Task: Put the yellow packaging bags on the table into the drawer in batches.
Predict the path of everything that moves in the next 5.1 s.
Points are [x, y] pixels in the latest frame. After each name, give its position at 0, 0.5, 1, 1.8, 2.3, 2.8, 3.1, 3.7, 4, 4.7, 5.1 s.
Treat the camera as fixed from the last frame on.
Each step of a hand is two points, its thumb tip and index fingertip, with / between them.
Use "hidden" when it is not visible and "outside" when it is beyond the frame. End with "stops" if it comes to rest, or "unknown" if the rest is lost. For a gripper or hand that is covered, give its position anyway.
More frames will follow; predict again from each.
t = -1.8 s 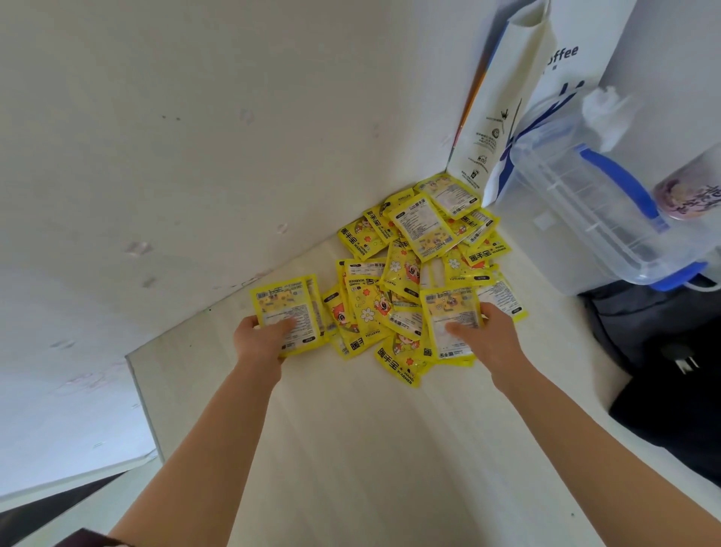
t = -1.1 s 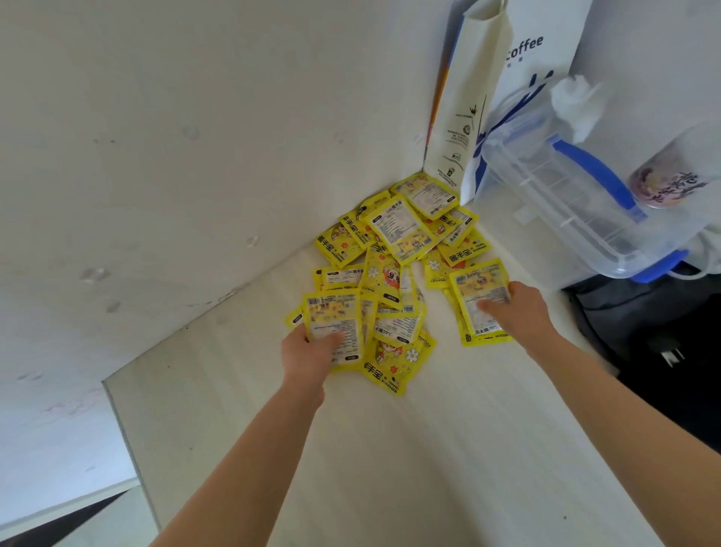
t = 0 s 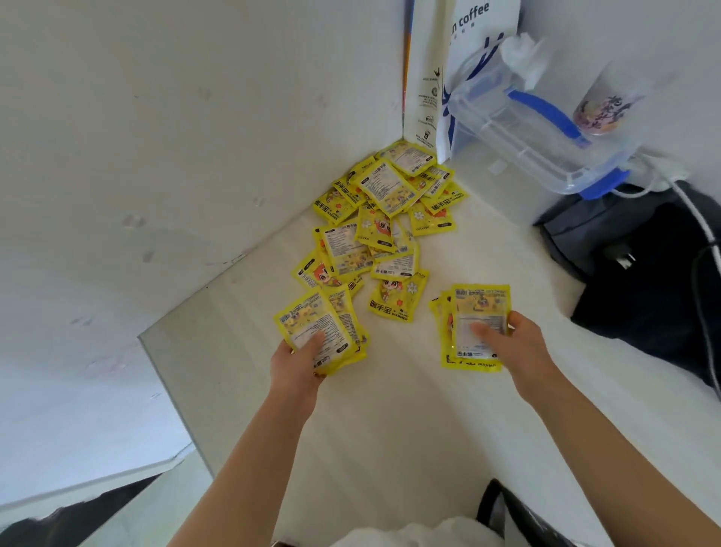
bunch of yellow packets: [321, 329] [316, 460] outside outside outside outside outside outside outside stops
bunch of yellow packets: [475, 326] [468, 485] outside outside outside outside outside outside outside stops
left hand: [326, 338]/[319, 328] [315, 479]/[314, 456] outside outside outside outside outside outside outside outside outside
right hand: [470, 326]/[476, 316] [462, 495]/[465, 474] outside outside outside outside outside outside outside outside outside

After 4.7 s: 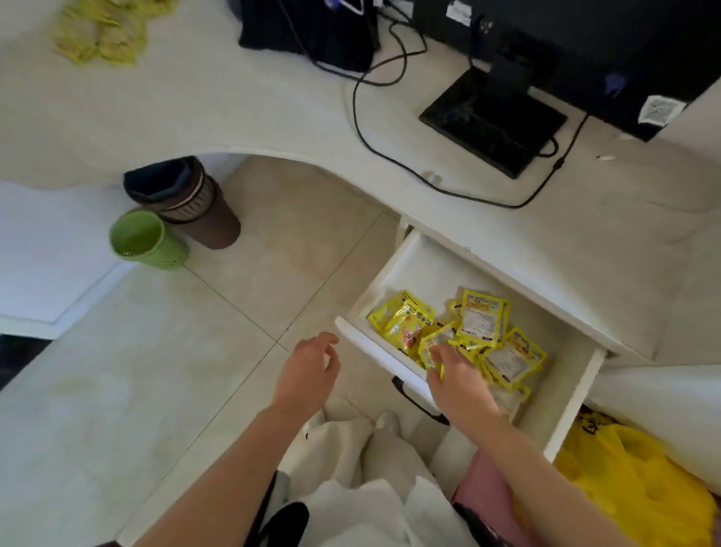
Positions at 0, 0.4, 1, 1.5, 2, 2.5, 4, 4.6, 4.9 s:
bunch of yellow packets: [77, 33] [77, 33] [77, 33] [77, 33] [77, 33] [77, 33] [68, 40] [50, 25] [66, 26]
bunch of yellow packets: [99, 13] [99, 13] [99, 13] [99, 13] [99, 13] [99, 13] [101, 28] [113, 17] [107, 19]
left hand: [333, 352]/[339, 339] [172, 389]/[179, 375] [23, 309]/[31, 300] outside/[5, 163] [3, 93]/[12, 92] [17, 51]/[26, 52] [59, 40]/[49, 38] [34, 21]/[41, 23] [54, 16]/[56, 25]
right hand: [434, 367]/[431, 352] [279, 350]/[280, 337] [114, 260]/[120, 248] [80, 126]/[84, 121] [72, 55]/[79, 53] [85, 28]/[95, 32] [95, 33]/[119, 26] [109, 16]/[131, 11] [106, 20]/[121, 16]

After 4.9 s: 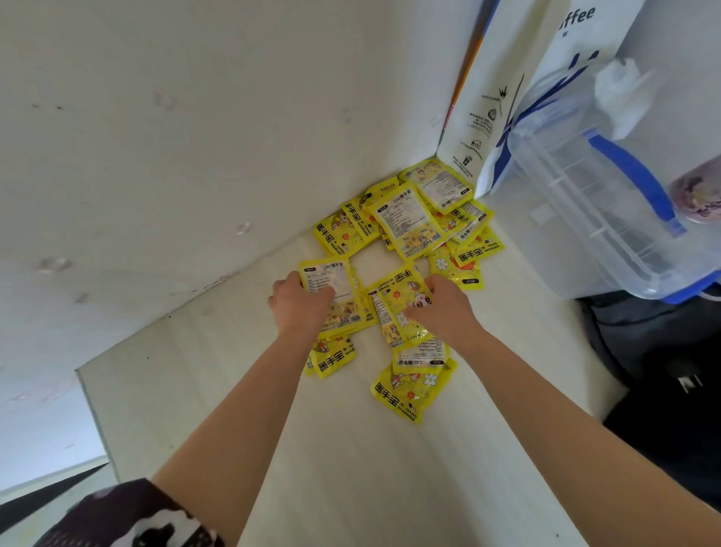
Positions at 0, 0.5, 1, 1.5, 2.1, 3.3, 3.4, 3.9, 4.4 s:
bunch of yellow packets: [336, 295] [335, 293] [305, 337] [322, 342] [333, 348] outside outside outside outside
bunch of yellow packets: [401, 302] [396, 298] [386, 303] [428, 335] [422, 342] outside outside outside outside
left hand: [329, 287]/[320, 287] [326, 283]/[323, 273] [294, 336]/[279, 324] [316, 338]/[309, 330] [328, 345]/[319, 343] outside outside outside outside
right hand: [403, 310]/[419, 294] [393, 301]/[414, 279] [382, 309]/[394, 304] [427, 329]/[433, 325] [416, 342]/[424, 333] outside outside outside outside

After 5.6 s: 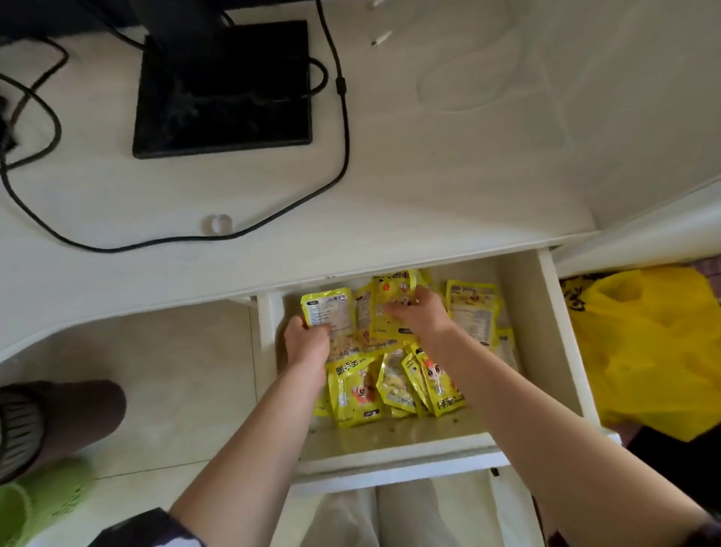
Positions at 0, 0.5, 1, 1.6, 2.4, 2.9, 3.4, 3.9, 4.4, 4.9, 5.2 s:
left hand: [330, 326]/[318, 320] [328, 359]/[317, 346] [271, 450]/[270, 426] outside outside outside outside outside outside outside outside
right hand: [386, 305]/[405, 296] [426, 337]/[425, 312] [432, 389]/[423, 362] outside outside outside outside outside outside outside outside

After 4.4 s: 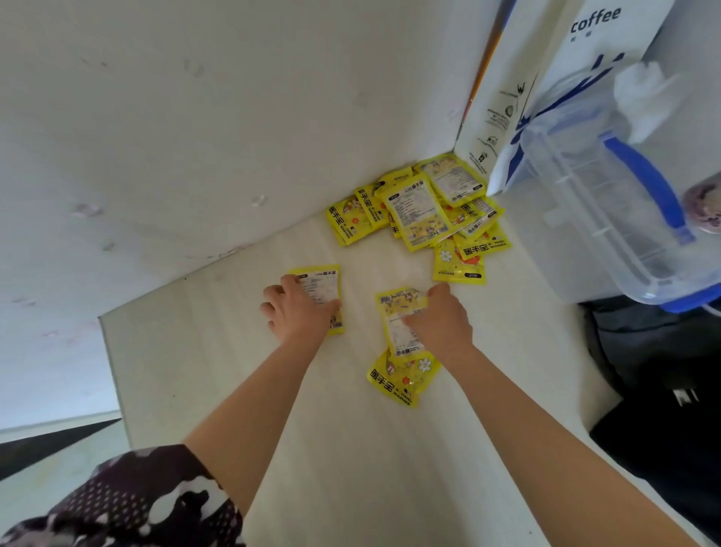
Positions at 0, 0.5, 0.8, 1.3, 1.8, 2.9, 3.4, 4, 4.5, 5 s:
bunch of yellow packets: [317, 298] [309, 321] [327, 288] [402, 225] [415, 216] [404, 225] [370, 291] [360, 458] outside outside
bunch of yellow packets: [404, 338] [412, 354] [408, 365] [403, 350] [422, 322] [429, 329] [465, 366] outside outside outside
left hand: [338, 304]/[297, 283] [323, 325]/[296, 305] [337, 296]/[327, 284] [407, 229]/[398, 220] [417, 215]/[409, 208] [398, 224]/[397, 216] [358, 300]/[358, 291] [340, 468]/[347, 450] outside outside
right hand: [403, 316]/[431, 297] [418, 347]/[441, 334] [412, 363]/[444, 355] [414, 345]/[425, 325] [435, 312]/[445, 287] [434, 316]/[443, 293] [462, 366]/[463, 347] outside/[471, 532] outside outside

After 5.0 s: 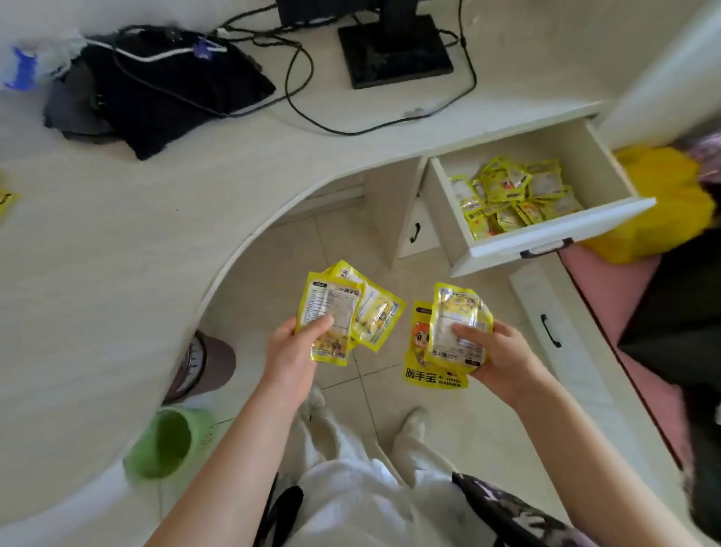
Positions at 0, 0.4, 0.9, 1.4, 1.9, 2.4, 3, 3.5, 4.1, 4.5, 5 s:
bunch of yellow packets: [344, 312] [463, 292] [504, 215] [512, 201] [512, 209] [507, 216] [507, 216] [507, 216] hidden hidden hidden
bunch of yellow packets: [451, 334] [567, 322] [607, 214] [605, 170] [568, 186] [564, 195] [564, 195] [564, 195] hidden hidden hidden
left hand: [332, 321]/[330, 313] [455, 296]/[450, 289] [503, 216]/[494, 213] [516, 198]/[505, 198] [521, 203]/[494, 210] [508, 214]/[491, 216] [508, 227]/[502, 219] [435, 323]/[425, 315] [250, 404]/[241, 397] [112, 367]/[109, 362] outside
right hand: [453, 331]/[449, 319] [573, 319]/[562, 308] [612, 209]/[604, 204] [606, 167]/[607, 160] [571, 182]/[566, 180] [590, 189]/[586, 191] [557, 178]/[539, 177] [469, 250]/[452, 251] [302, 302]/[286, 300] [165, 272]/[153, 273] [44, 227]/[41, 228]

